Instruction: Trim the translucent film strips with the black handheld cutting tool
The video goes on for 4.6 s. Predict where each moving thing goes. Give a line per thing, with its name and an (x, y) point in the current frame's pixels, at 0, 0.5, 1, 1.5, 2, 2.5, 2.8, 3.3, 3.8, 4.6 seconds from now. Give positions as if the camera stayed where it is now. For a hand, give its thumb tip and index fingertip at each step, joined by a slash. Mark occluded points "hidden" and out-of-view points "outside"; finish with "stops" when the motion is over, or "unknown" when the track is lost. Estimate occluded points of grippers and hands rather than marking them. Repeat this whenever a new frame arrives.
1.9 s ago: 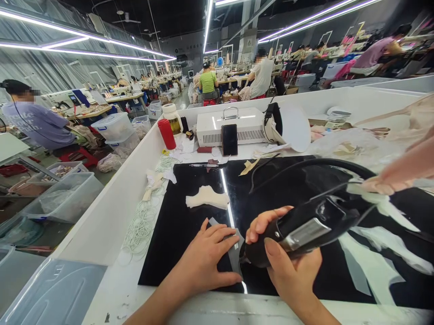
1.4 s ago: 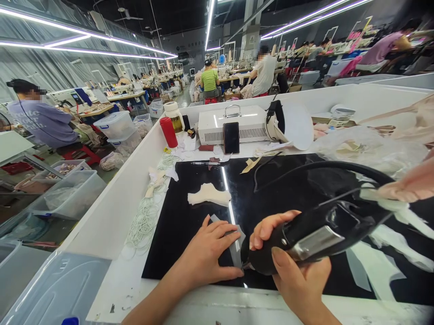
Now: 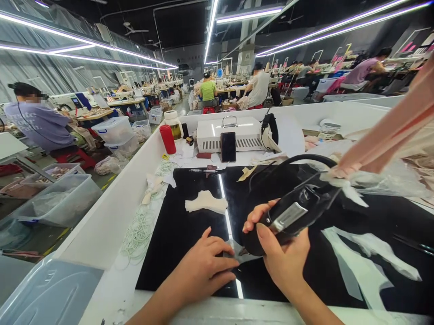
black handheld cutting tool: (290, 215) (292, 222) (294, 226) (302, 222) (297, 231) (295, 241) (297, 250) (330, 225) (324, 222) (336, 215)
translucent film piece: (235, 250) (234, 250) (235, 250) (238, 254) (237, 255) (236, 256) (236, 257) (241, 258) stops
left hand: (235, 277)/(240, 267) (233, 275)/(238, 268) (232, 271)/(239, 265) (234, 284)/(240, 266) (234, 289)/(241, 266) (235, 291)/(243, 265) (234, 291)/(240, 268) (239, 294)/(238, 273) (242, 292)/(246, 266) (234, 287)/(245, 266)
right hand: (254, 218)/(268, 210) (257, 228)/(270, 217) (257, 229)/(271, 217) (263, 228)/(278, 218) (261, 232)/(275, 220) (262, 242)/(269, 230) (261, 255)/(272, 234) (281, 228)/(298, 215) (276, 228)/(292, 220) (284, 218)/(303, 211)

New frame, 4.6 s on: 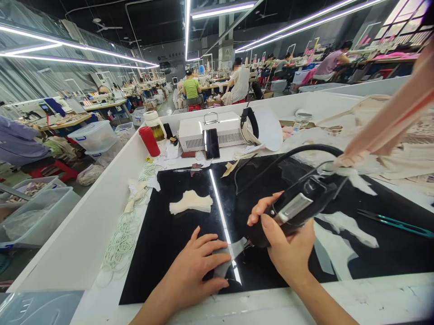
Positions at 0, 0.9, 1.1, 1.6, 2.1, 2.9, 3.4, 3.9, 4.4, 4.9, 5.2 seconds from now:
black handheld cutting tool: (295, 205) (295, 189) (326, 192) stops
translucent film piece: (231, 253) (224, 255) (222, 256) (205, 243) (190, 200) hidden hidden hidden hidden hidden hidden
translucent film piece: (323, 258) (323, 258) hidden hidden hidden hidden (316, 243) (284, 249) (268, 259) (229, 250) (227, 247)
left hand: (223, 284)/(232, 262) (211, 251)/(214, 245) (210, 252)/(212, 254) (198, 239)/(198, 238) (185, 197)/(188, 187) (212, 225)/(217, 216) (262, 258)/(273, 261) (263, 262)/(284, 260) (258, 273)/(267, 264) (235, 280)/(233, 257) (237, 284)/(232, 258)
right hand: (259, 212)/(275, 202) (262, 208)/(283, 189) (275, 224)/(288, 219) (214, 229)/(214, 231) (199, 198)/(198, 203) (298, 258)/(293, 260) (320, 258)/(307, 261) (279, 279)/(274, 287) (309, 256)/(295, 244) (273, 269)/(263, 251) (249, 268)/(236, 258)

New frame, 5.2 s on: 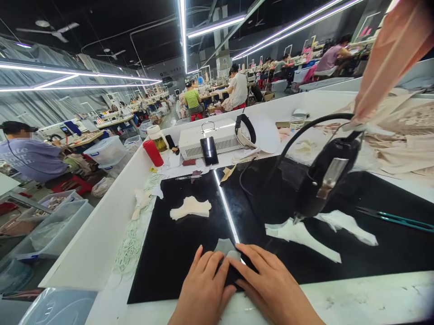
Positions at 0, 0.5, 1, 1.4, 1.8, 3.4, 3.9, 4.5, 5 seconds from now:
translucent film piece: (226, 250) (228, 255) (228, 258) (222, 260) (220, 261) (223, 253) stops
narrow translucent film strip: hidden hidden hidden hidden hidden (324, 215) (372, 211) (321, 253) (229, 269)
left hand: (235, 285)/(231, 260) (216, 251)/(221, 243) (219, 248)/(223, 252) (218, 248)/(222, 249) (213, 245)/(219, 250) unknown
right hand: (246, 270)/(234, 260) (257, 263)/(250, 252) (243, 260)/(236, 243) (246, 257)/(239, 259) (247, 257)/(241, 262) (335, 212)/(325, 214) (389, 192)/(375, 194) (314, 231)/(303, 236) (232, 270)/(226, 264)

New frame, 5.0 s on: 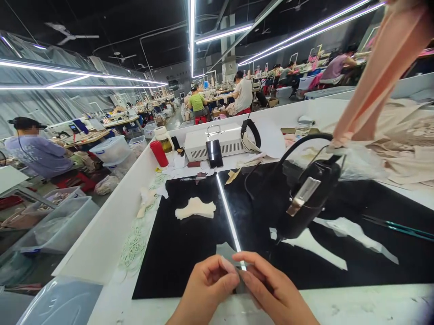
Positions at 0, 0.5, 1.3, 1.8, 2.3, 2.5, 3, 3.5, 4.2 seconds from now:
translucent film piece: (226, 252) (226, 252) (226, 252) (226, 252) (226, 252) (226, 252) (226, 252) (226, 252) (225, 261)
narrow translucent film strip: (235, 269) (233, 269) (229, 265) (230, 261) (233, 279) (238, 288) (245, 277) (237, 282) (225, 254)
left hand: (242, 276)/(235, 284) (218, 258)/(209, 272) (211, 251)/(205, 265) (214, 257)/(207, 264) (227, 272)/(219, 277) (239, 283)/(236, 286) (241, 272)/(234, 281) (238, 269)/(232, 277) (218, 258)/(218, 266)
right hand: (239, 269)/(231, 265) (251, 267)/(264, 287) (251, 274)/(264, 292) (254, 273)/(261, 279) unknown

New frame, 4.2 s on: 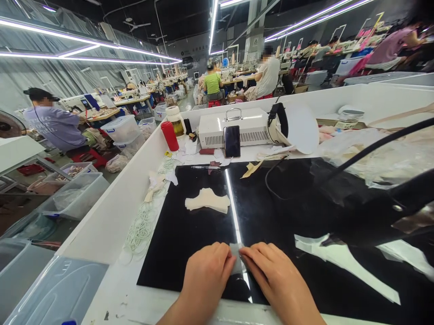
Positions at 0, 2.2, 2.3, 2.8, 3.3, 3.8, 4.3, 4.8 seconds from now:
black handheld cutting tool: (390, 209) (423, 193) (404, 188) (327, 215) (313, 217) (315, 216) (302, 215) (302, 215)
translucent film piece: (235, 260) (261, 274) stops
narrow translucent film strip: (236, 253) (268, 278) stops
left hand: (228, 256)/(227, 265) (260, 284)/(253, 272) (258, 283)/(253, 272) (259, 282)/(252, 272) stops
right hand: (248, 256)/(242, 257) (403, 222)/(412, 184) (397, 195)/(383, 179) (304, 242)/(288, 208) (276, 228)/(283, 209) (276, 227)/(283, 208) (271, 229)/(278, 207) (265, 221)/(275, 208)

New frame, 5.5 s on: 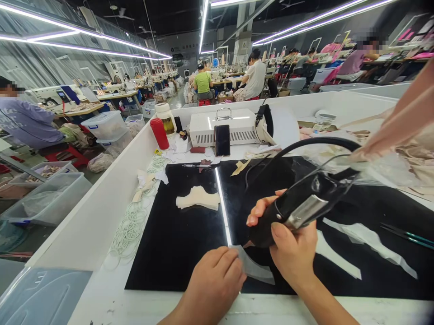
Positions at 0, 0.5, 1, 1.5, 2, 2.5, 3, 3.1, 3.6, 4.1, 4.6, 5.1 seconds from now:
black handheld cutting tool: (300, 205) (378, 248) (370, 259) (366, 256) (370, 255) (373, 245) (361, 241) (354, 240) (364, 253) (311, 239) (273, 237) (269, 242)
translucent film piece: (251, 266) (249, 266) (266, 278) (267, 275) (268, 276) (267, 275) (269, 276) (269, 276) (268, 275) (230, 264) (220, 273) (214, 278)
left hand: (243, 268)/(242, 263) (241, 271)/(245, 263) (269, 277)/(264, 279) (267, 269)/(263, 282) (268, 274)/(264, 285) (264, 275)/(265, 284) (266, 275)/(267, 281) (266, 276)/(267, 282) (266, 276)/(269, 282) (209, 276)/(211, 266) (211, 278)/(214, 273) (201, 283)/(206, 282)
right hand: (268, 217)/(276, 199) (342, 263)/(334, 228) (329, 272)/(330, 238) (328, 268)/(327, 247) (329, 268)/(327, 247) (336, 258)/(334, 226) (321, 250)/(325, 239) (315, 247)/(322, 236) (321, 257)/(324, 234) (273, 260)/(278, 225) (239, 255)/(245, 223) (238, 263)/(245, 229)

